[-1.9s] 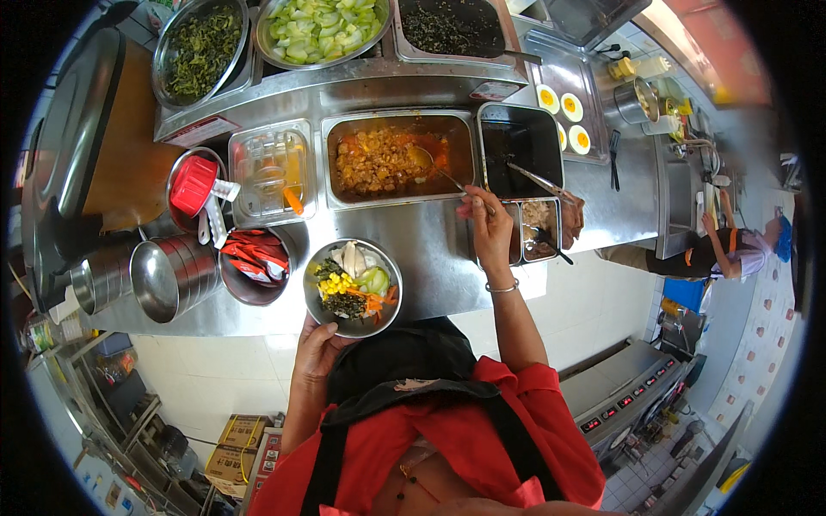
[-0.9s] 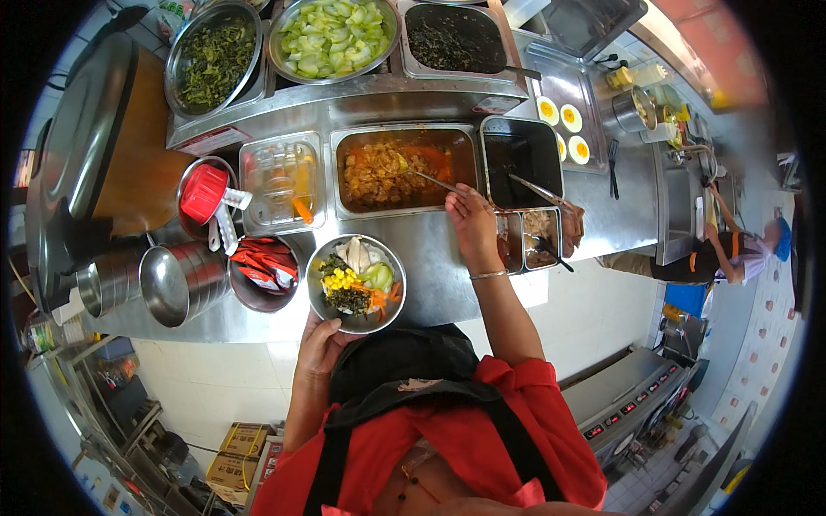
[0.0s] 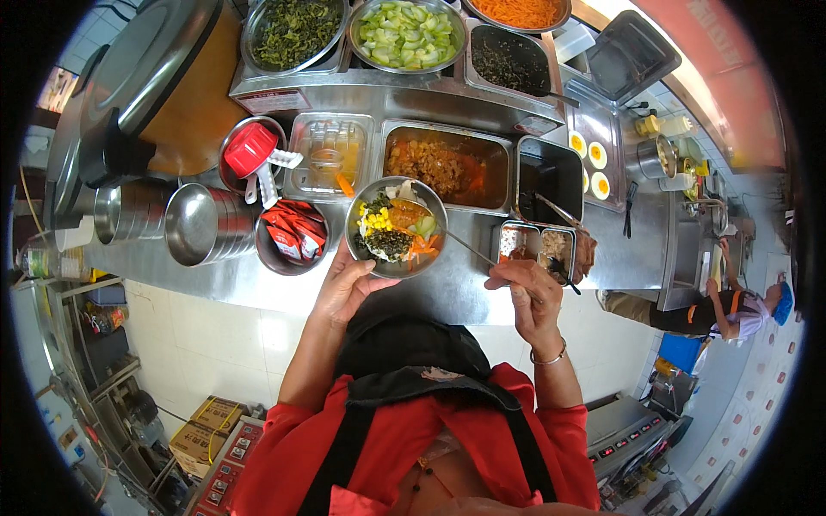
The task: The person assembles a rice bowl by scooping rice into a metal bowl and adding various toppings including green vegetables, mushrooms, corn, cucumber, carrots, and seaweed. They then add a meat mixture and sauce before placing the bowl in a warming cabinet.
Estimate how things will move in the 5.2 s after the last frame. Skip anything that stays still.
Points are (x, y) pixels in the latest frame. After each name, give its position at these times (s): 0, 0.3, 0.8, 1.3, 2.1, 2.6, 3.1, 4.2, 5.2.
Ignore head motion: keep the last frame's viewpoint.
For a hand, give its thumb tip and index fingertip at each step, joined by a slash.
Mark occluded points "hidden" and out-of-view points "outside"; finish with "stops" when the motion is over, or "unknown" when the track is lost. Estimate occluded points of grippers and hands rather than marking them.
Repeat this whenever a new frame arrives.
metal bowl of rice and toppings: (396, 227) (397, 233) (377, 269) (376, 264) (379, 243) (394, 233) (395, 236) (386, 249) (389, 246)
small metal serving ladle: (452, 236) (456, 238) (454, 167) (430, 178) (465, 191) (452, 235) (438, 253) (494, 186) (489, 187)
left hand: (374, 264)/(365, 223) (374, 269)/(365, 228) (357, 304)/(350, 268) (357, 298)/(352, 269) (361, 280)/(350, 244) (374, 268)/(359, 229) (376, 272)/(364, 233) (366, 281)/(359, 247) (366, 277)/(362, 244)
right hand: (513, 282)/(498, 271) (529, 280)/(512, 268) (486, 185)/(476, 178) (447, 189)/(439, 187) (524, 211)/(505, 204) (499, 266)/(490, 254) (482, 295)/(471, 275) (512, 209)/(509, 201) (493, 210)/(496, 201)

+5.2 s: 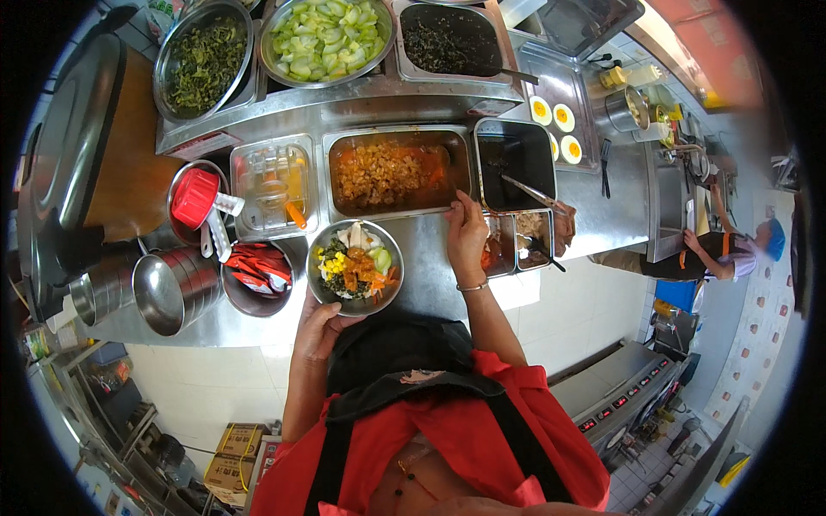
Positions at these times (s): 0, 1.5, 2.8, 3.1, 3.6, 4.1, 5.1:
metal bowl of rice and toppings: (355, 267) (357, 258) (365, 240) (366, 239) (339, 255) (372, 271) (461, 262)
small metal serving ladle: (449, 181) (441, 178) (414, 292) (422, 283) (419, 191) (433, 191) (433, 191)
long metal sauce ladle: (527, 190) (527, 190) (527, 190) (527, 190) (527, 190) (527, 190) (532, 155)
left hand: (338, 306)/(328, 269) (342, 297)/(332, 259) (346, 284)/(334, 240) (346, 282)/(335, 239) (325, 297)/(314, 255) (356, 317)/(343, 271) (462, 304)/(434, 270)
right hand: (458, 205)/(459, 194) (488, 202)/(474, 193) (462, 329)/(450, 319) (473, 321)/(462, 309) (441, 221)/(439, 205) (563, 219)/(580, 215) (539, 155)/(532, 153)

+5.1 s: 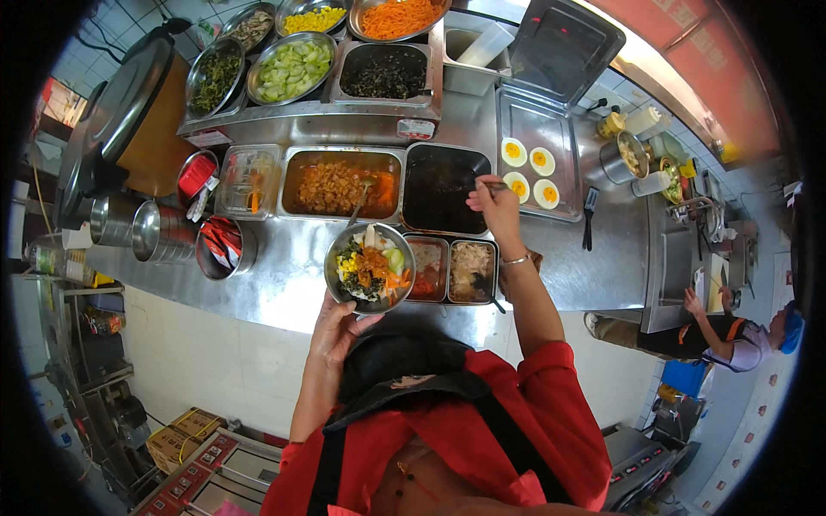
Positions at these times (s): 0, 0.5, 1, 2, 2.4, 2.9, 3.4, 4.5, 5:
metal bowl of rice and toppings: (369, 268) (377, 255) (383, 251) (390, 239) (389, 237) (388, 237) (380, 312) (509, 357) (511, 353)
long metal sauce ladle: (480, 186) (485, 205) (486, 207) (462, 231) (460, 240) (482, 213) (481, 210) hidden hidden
left hand: (355, 304)/(348, 273) (361, 291)/(356, 259) (366, 285)/(361, 252) (374, 272)/(365, 237) (372, 273)/(364, 236) (370, 274)/(362, 239) (370, 352)/(357, 313) (511, 373)/(500, 354) (515, 366)/(501, 347)
right hand: (479, 182)/(476, 182) (517, 213)/(511, 207) (520, 216)/(516, 210) (513, 271)/(507, 257) (516, 330)/(515, 330) (556, 237)/(543, 229) (485, 217)/(486, 211) (561, 281)/(570, 269) (557, 266)/(559, 258)

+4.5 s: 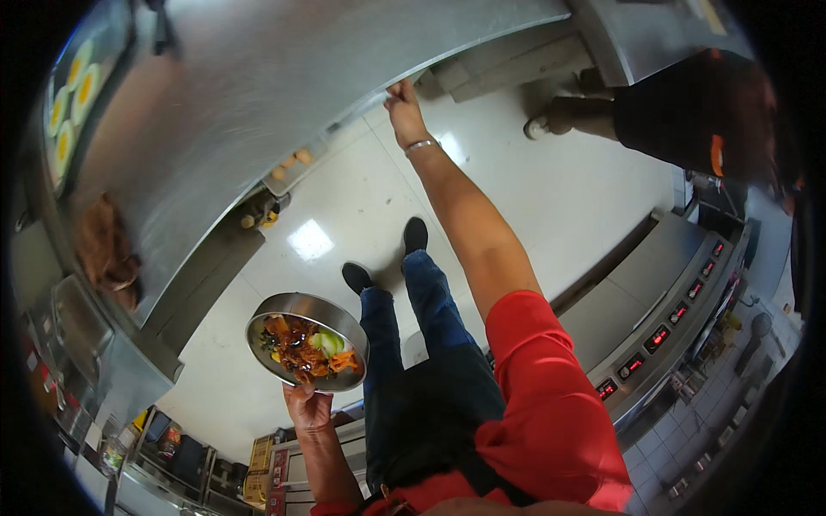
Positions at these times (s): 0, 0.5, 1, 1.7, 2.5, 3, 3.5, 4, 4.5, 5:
metal bowl of rice and toppings: (307, 343) (322, 322) (377, 237) (236, 86) hidden hidden hidden hidden hidden hidden
black microwave oven door: hidden (297, 135) (236, 254) (266, 275) (328, 111) (357, 110) (357, 110) hidden hidden hidden
left hand: (309, 386)/(294, 343) (322, 358)/(303, 319) (375, 294)/(363, 256) (231, 105)/(245, 98) (302, 170)/(296, 126) (310, 272)/(306, 236) (324, 314)/(320, 286) (324, 340)/(315, 319) (350, 406)/(338, 389) (279, 437)/(262, 425)
right hand: (389, 103)/(390, 73) (358, 89)/(356, 74) (353, 230)/(344, 226) (368, 285)/(356, 282) (375, 115)/(389, 88) (351, 102)/(367, 74) (364, 96)/(375, 71) (371, 103)/(369, 78) (411, 287)/(419, 272) (266, 350)/(232, 334)

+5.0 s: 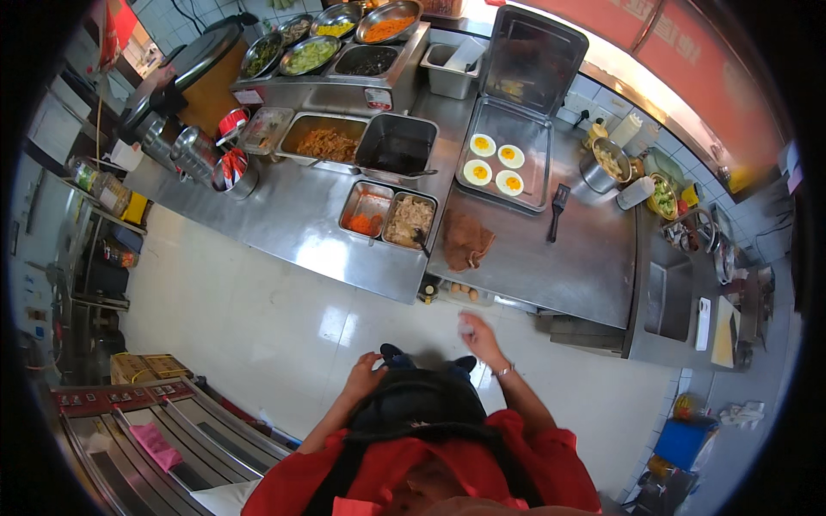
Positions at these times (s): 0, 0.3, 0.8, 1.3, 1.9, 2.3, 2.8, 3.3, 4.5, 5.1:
brown cleaning cloth: (467, 241) (463, 234) (469, 232) (382, 269) (286, 188) (343, 320) (501, 260) (472, 235) stops
left hand: (385, 369)/(380, 356) (345, 368)/(338, 357) (321, 342)/(316, 334) (310, 314)/(308, 307) (235, 316)/(235, 308) (241, 289)/(244, 280) (252, 272)/(255, 263) (251, 247)/(257, 237) (216, 229)/(217, 239) (216, 232)/(217, 243)
right hand: (462, 333)/(462, 315) (465, 253)/(462, 236) (468, 234)/(480, 230) (398, 291)/(392, 278) (284, 198)/(281, 184) (332, 329)/(337, 323) (505, 257)/(522, 253) (377, 215)/(378, 207) (367, 294)/(364, 305) (368, 298)/(366, 310)

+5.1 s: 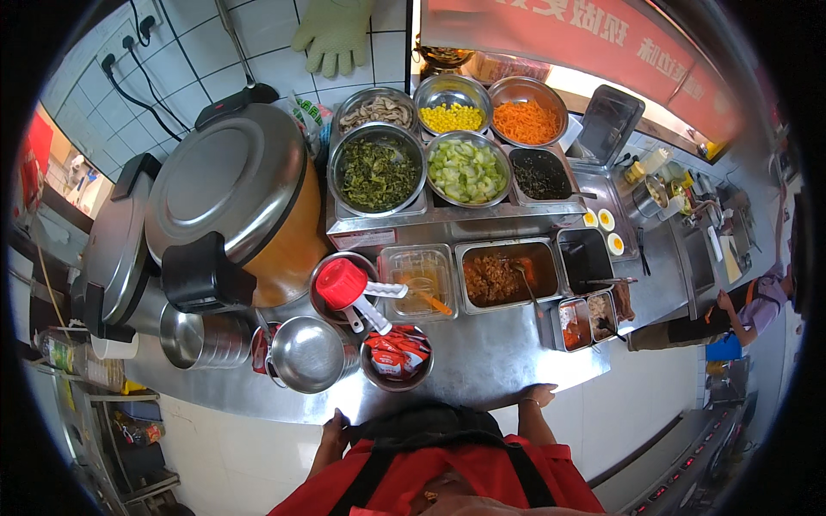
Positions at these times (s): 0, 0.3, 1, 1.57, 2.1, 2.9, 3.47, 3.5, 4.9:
metal bowl of shredded carrots: (527, 116) (527, 116) (527, 116) (527, 116) (527, 116) (527, 116) (527, 116) (527, 116) (570, 195)
left hand: (334, 408)/(345, 420) (335, 408)/(348, 422) (336, 410)/(345, 421) (332, 406)/(342, 419) (334, 407)/(341, 416) (329, 406)/(338, 409) (343, 414)/(352, 402) (348, 409)/(354, 395) (460, 395)/(459, 384)
right hand: (558, 384)/(546, 392) (559, 385)/(546, 393) (559, 385)/(545, 393) (556, 383)/(543, 392) (557, 381)/(544, 390) (550, 390)/(548, 390) (611, 292)/(615, 275) (613, 282)/(618, 263) (610, 200)/(610, 214)

